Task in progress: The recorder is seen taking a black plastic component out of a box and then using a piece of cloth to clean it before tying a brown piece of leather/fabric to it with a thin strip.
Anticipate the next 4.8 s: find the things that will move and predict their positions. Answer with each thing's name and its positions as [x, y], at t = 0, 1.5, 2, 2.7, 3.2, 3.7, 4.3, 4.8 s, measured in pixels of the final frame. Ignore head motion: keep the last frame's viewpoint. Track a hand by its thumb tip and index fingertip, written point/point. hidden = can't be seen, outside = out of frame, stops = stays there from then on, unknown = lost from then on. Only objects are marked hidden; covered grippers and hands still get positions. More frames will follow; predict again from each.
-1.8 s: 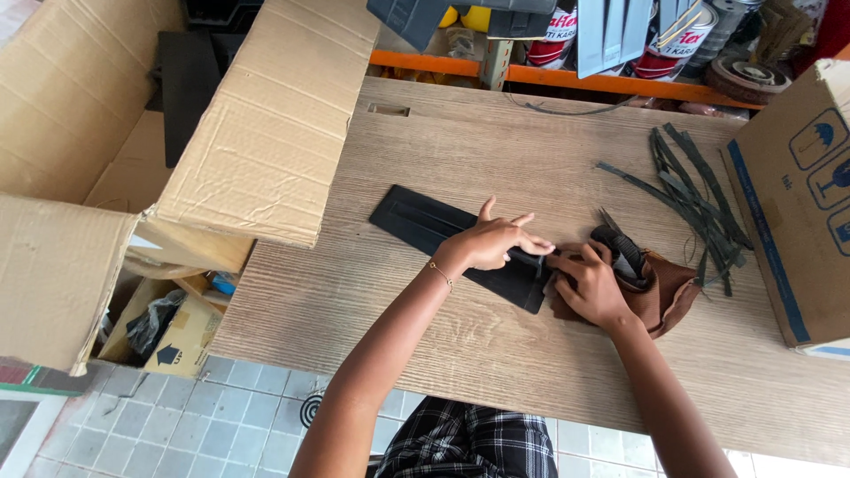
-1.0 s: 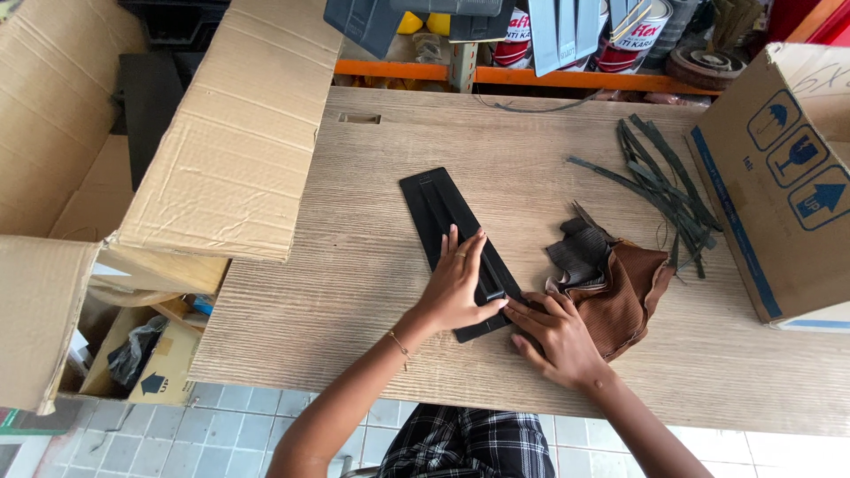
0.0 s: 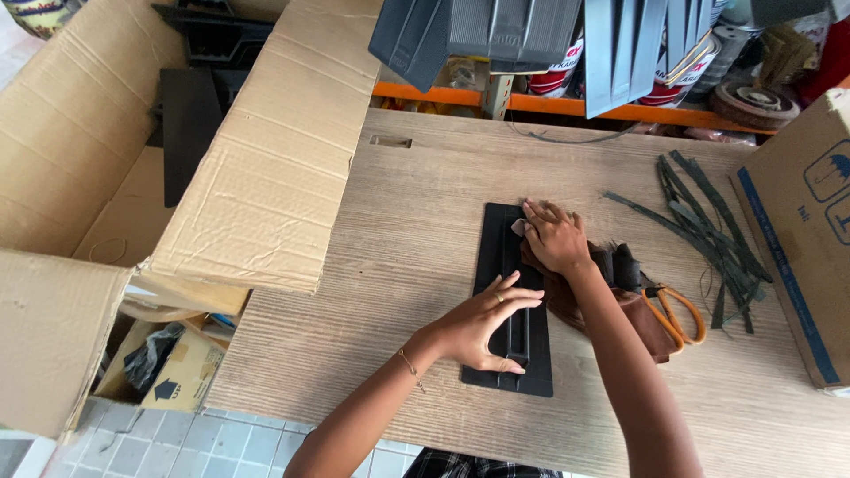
brown cloth: [614, 316] [596, 303] [613, 319] [610, 313] [605, 309] [624, 322] stops
left hand: [521, 372]/[539, 302] [537, 354]/[533, 303] [536, 350]/[531, 301] [537, 352]/[532, 304] [535, 355]/[531, 306] stops
right hand: [527, 225]/[527, 203] [503, 225]/[494, 208] [502, 276]/[485, 263] [509, 232]/[502, 206] [517, 224]/[510, 198] [524, 251]/[513, 225] [515, 244]/[515, 219] [517, 243]/[515, 220]

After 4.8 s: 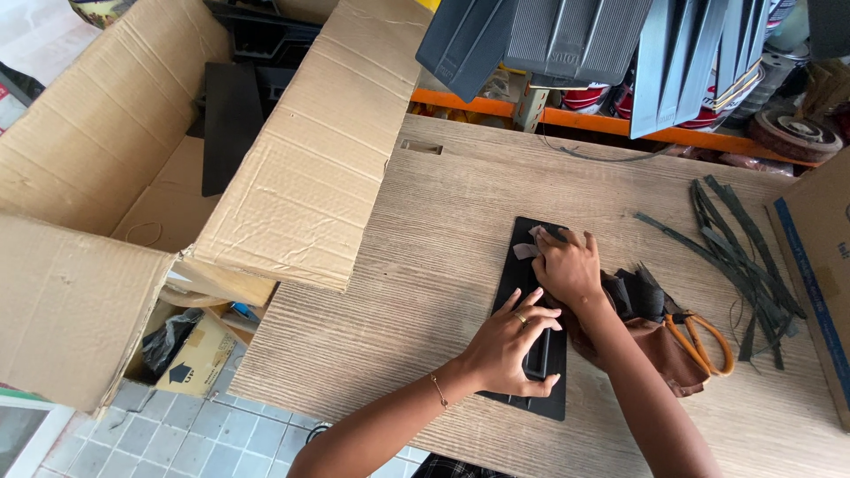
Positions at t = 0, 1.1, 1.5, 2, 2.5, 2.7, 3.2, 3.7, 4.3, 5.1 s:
brown cloth: [648, 348] [659, 358] [642, 340] [659, 353] [638, 339] [634, 335] [668, 349] [645, 335] [668, 350] [670, 363]
left hand: [557, 379]/[554, 328] [554, 376]/[554, 326] [551, 377]/[553, 328] [552, 374]/[553, 324] [546, 375]/[551, 325] [543, 373]/[552, 324] [550, 374]/[554, 320] [545, 375]/[550, 325] [540, 379]/[545, 302] [543, 386]/[521, 287]
right hand: [541, 258]/[540, 234] [550, 285]/[532, 261] [565, 247]/[565, 220] [544, 289]/[538, 263] [549, 255]/[544, 229] [547, 249]/[542, 225] [539, 304]/[535, 280] [552, 255]/[543, 222] [546, 291]/[544, 254] [553, 371]/[536, 348]

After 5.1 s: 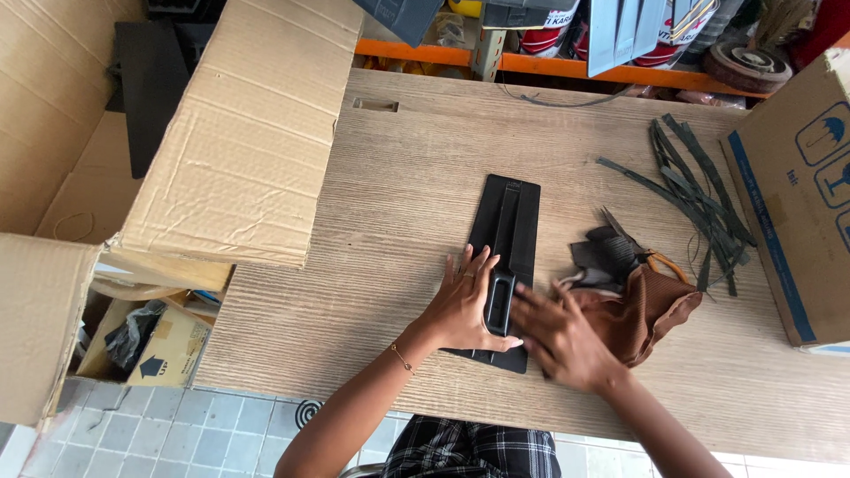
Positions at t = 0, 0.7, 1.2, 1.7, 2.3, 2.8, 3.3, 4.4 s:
brown cloth: [635, 313] [647, 304] [627, 309] [626, 296] [629, 287] [626, 287] [610, 285] [612, 286]
left hand: [516, 347]/[490, 252] [505, 365]/[493, 251] [501, 364]/[501, 254] [510, 358]/[491, 256] stops
right hand: [524, 333]/[507, 311] [538, 273]/[525, 253] [508, 330]/[489, 307] [517, 263]/[498, 248] [510, 237]/[509, 230] [496, 235]/[489, 212] [492, 217]/[494, 210] [498, 229]/[482, 214]

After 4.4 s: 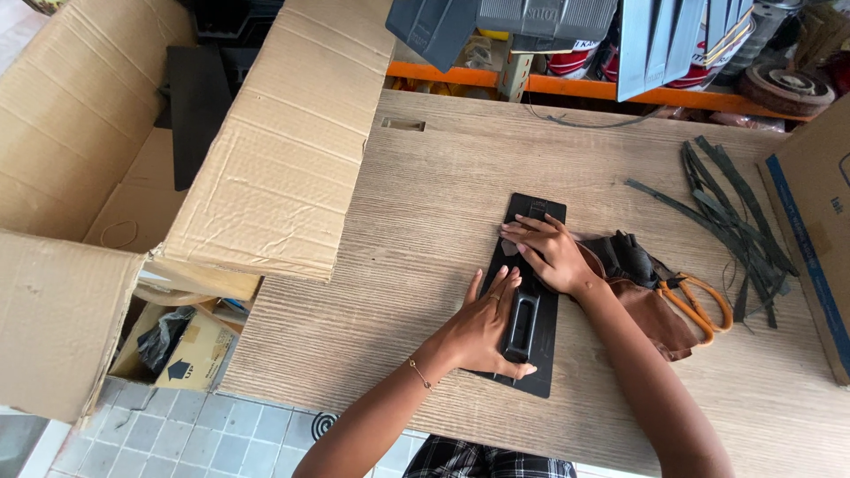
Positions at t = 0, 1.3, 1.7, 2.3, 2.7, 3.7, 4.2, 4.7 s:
brown cloth: [640, 311] [634, 315] [636, 308] [641, 307] [663, 323] [668, 318] [619, 294] [603, 305]
right hand: [520, 247]/[504, 232] [507, 255]/[496, 231] [534, 223]/[542, 194] [533, 223]/[530, 198] [559, 259]/[559, 225] [565, 266]/[554, 234] [575, 209]/[569, 196] [523, 248]/[511, 230]

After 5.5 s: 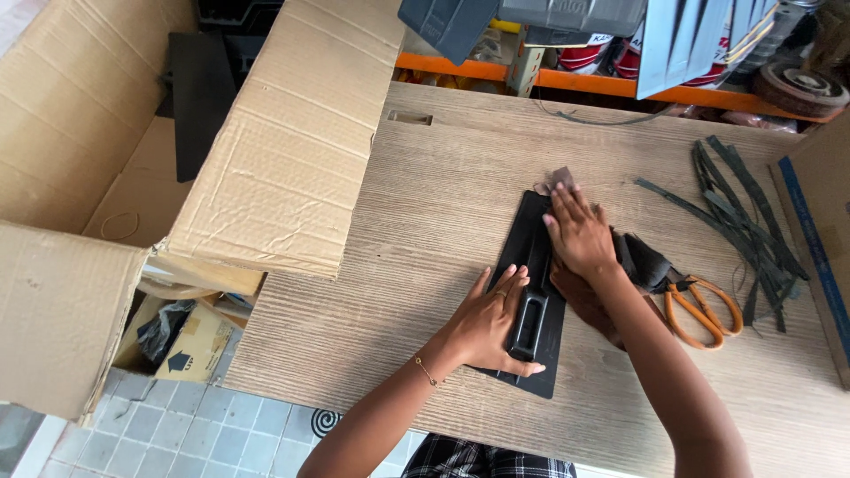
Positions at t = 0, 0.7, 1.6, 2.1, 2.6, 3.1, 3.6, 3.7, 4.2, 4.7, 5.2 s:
brown cloth: [598, 299] [627, 327] [595, 283] [615, 297] [598, 300] [643, 350] [654, 384] stops
thin dark green strip: hidden hidden hidden hidden hidden hidden hidden hidden hidden [716, 229] [718, 264]
left hand: [538, 377]/[520, 275] [535, 378]/[518, 274] [536, 368]/[515, 269] [537, 372]/[517, 271] [535, 375]/[519, 273] [535, 373]/[514, 271] [595, 360]/[590, 263] [642, 333]/[641, 286] [731, 318]/[713, 299] [714, 294]/[705, 284] [705, 288]/[692, 282]
right hand: [546, 217]/[554, 190] [528, 268]/[510, 247] [535, 208]/[525, 187] [526, 229]/[508, 208] [541, 212]/[533, 188] [564, 270]/[563, 234] [640, 322]/[630, 308] [684, 306]/[679, 289] [738, 279]/[744, 282] [723, 288]/[726, 285] [681, 293]/[679, 285]

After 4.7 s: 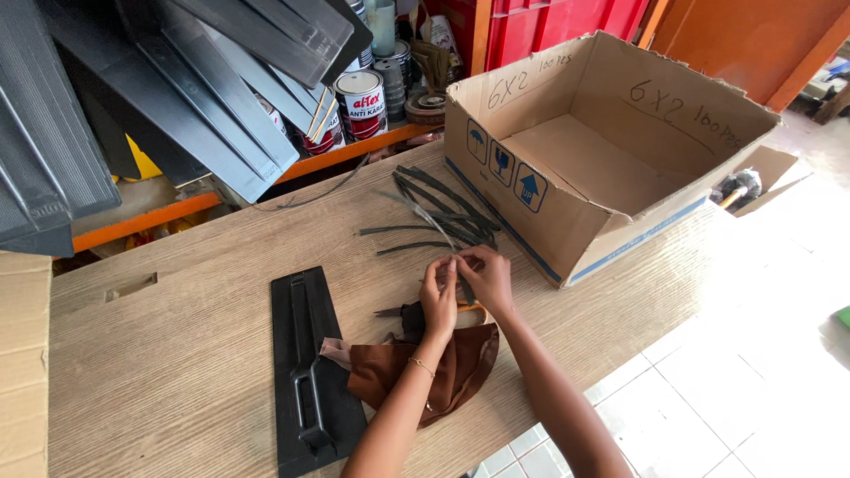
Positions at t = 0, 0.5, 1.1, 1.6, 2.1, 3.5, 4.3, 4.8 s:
thin dark green strip: [428, 219] [428, 248] [328, 310] [338, 323] [320, 307] [344, 302] [340, 314] [343, 323]
left hand: [454, 265]/[451, 259] [424, 273]/[419, 272] [332, 327]/[335, 326] [327, 346]/[327, 335] [314, 337]/[314, 324] [332, 345]/[322, 345] [335, 346]/[317, 353] [333, 346]/[315, 360]
right hand: [457, 257]/[460, 253] [426, 281]/[423, 276] [349, 329]/[343, 328] [347, 344]/[344, 334] [343, 356]/[332, 344] [352, 336]/[348, 321] [350, 342]/[346, 322] [359, 325]/[365, 311]

